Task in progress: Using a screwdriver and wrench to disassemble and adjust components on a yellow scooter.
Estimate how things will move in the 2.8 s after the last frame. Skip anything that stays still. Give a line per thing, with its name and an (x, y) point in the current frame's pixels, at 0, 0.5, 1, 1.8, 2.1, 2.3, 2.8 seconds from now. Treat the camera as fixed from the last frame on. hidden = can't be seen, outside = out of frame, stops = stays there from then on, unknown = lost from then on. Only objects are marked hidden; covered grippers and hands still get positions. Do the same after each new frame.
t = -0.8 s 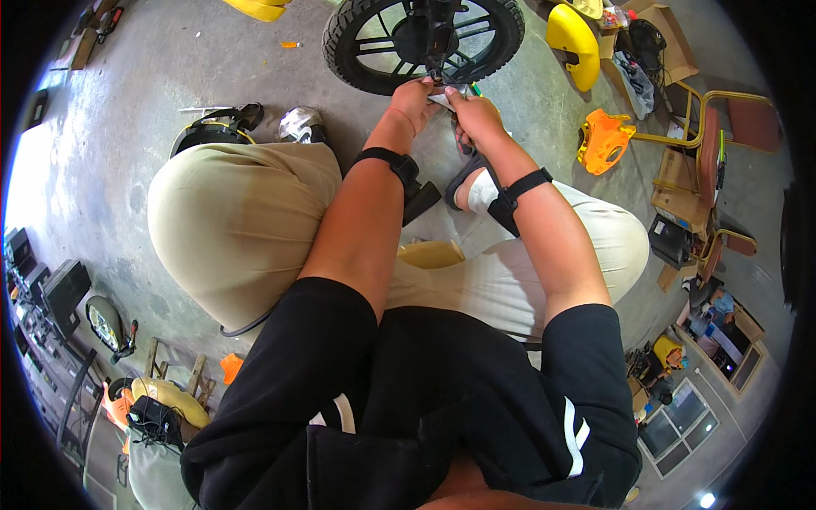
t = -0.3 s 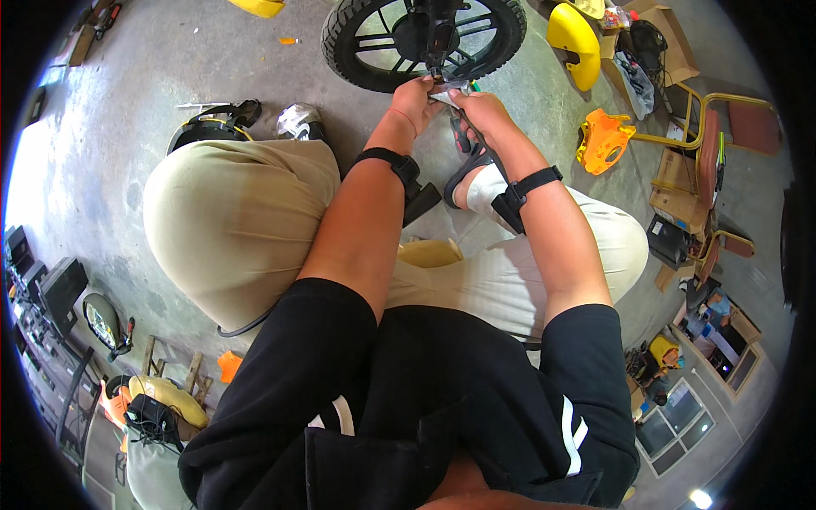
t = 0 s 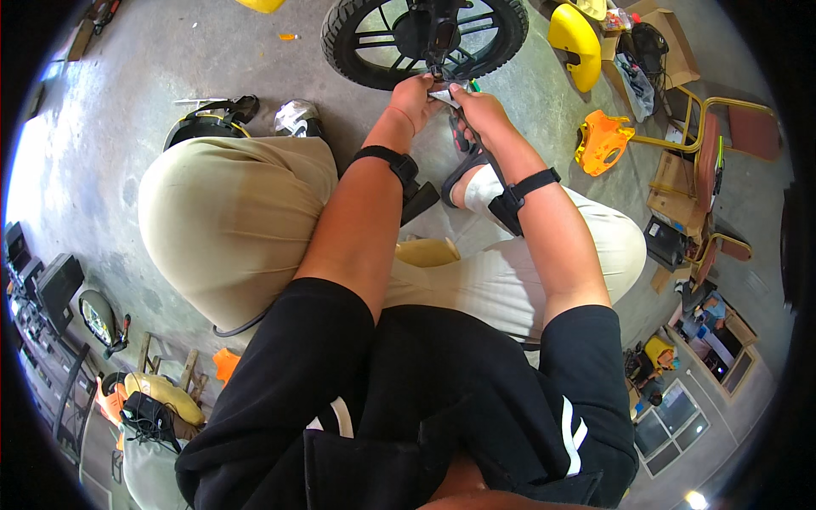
pliers wrench with long black handles: (467, 124) (472, 129) (471, 131) (471, 137) (472, 147) stops

